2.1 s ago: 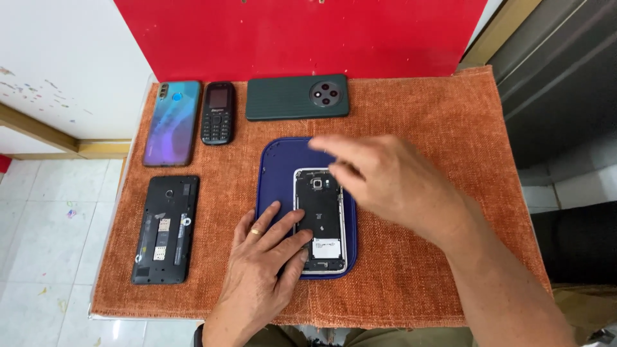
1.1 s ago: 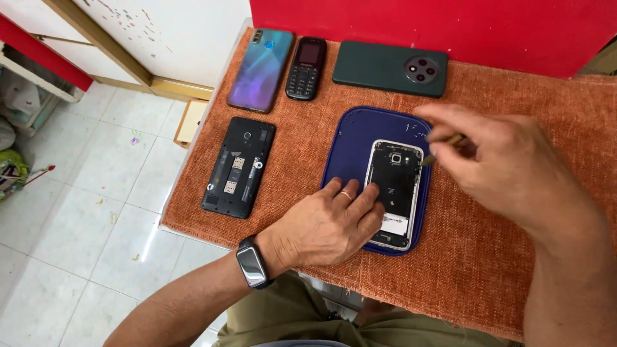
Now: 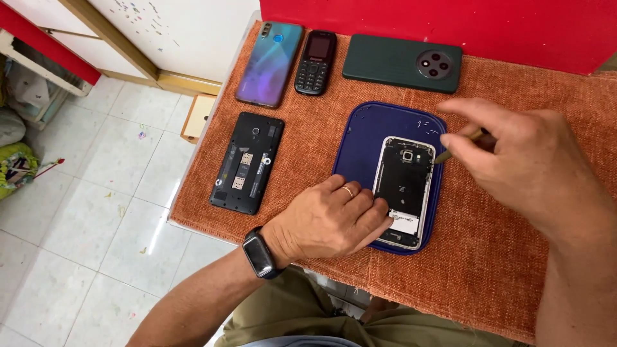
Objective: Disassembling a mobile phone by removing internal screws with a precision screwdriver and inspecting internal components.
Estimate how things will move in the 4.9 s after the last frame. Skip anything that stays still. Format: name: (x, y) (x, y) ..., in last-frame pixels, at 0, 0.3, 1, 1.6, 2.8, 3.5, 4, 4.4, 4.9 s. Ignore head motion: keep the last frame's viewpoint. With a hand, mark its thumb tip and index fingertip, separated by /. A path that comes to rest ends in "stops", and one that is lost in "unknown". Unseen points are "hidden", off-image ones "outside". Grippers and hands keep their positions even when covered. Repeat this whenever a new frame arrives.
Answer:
left hand: (395, 218)/(379, 207) (347, 182)/(359, 192) (385, 200)/(369, 199) (379, 222)/(355, 230) (356, 208)/(358, 195) (360, 208)/(357, 195) (350, 183)/(345, 176) (358, 188)/(350, 179) (347, 175)/(341, 173)
right hand: (449, 149)/(441, 106) (451, 150)/(438, 108) (447, 158)/(431, 117) (449, 152)/(435, 109) (450, 147)/(439, 103) (453, 153)/(430, 112) (450, 142)/(427, 109) (446, 147)/(412, 110) (448, 152)/(418, 108)

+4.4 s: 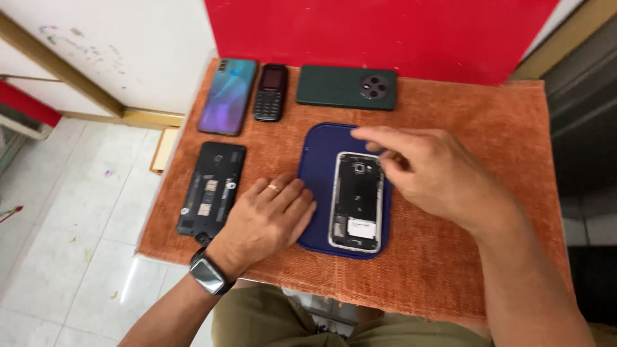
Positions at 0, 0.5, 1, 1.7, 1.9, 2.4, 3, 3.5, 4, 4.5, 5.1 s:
left hand: (316, 203)/(309, 196) (306, 192)/(301, 191) (308, 200)/(306, 194) (306, 195)/(303, 193) (307, 195)/(303, 194) (312, 201)/(307, 196) (359, 259)/(355, 234) (358, 257)/(355, 239) stops
right hand: (385, 159)/(354, 130) (390, 163)/(360, 128) (383, 152)/(372, 129) (391, 155)/(368, 119) (385, 150)/(379, 126) (388, 164)/(361, 132) (389, 158)/(364, 127) (387, 151)/(377, 118) (391, 148)/(378, 117) (389, 157)/(380, 125) (394, 154)/(381, 127)

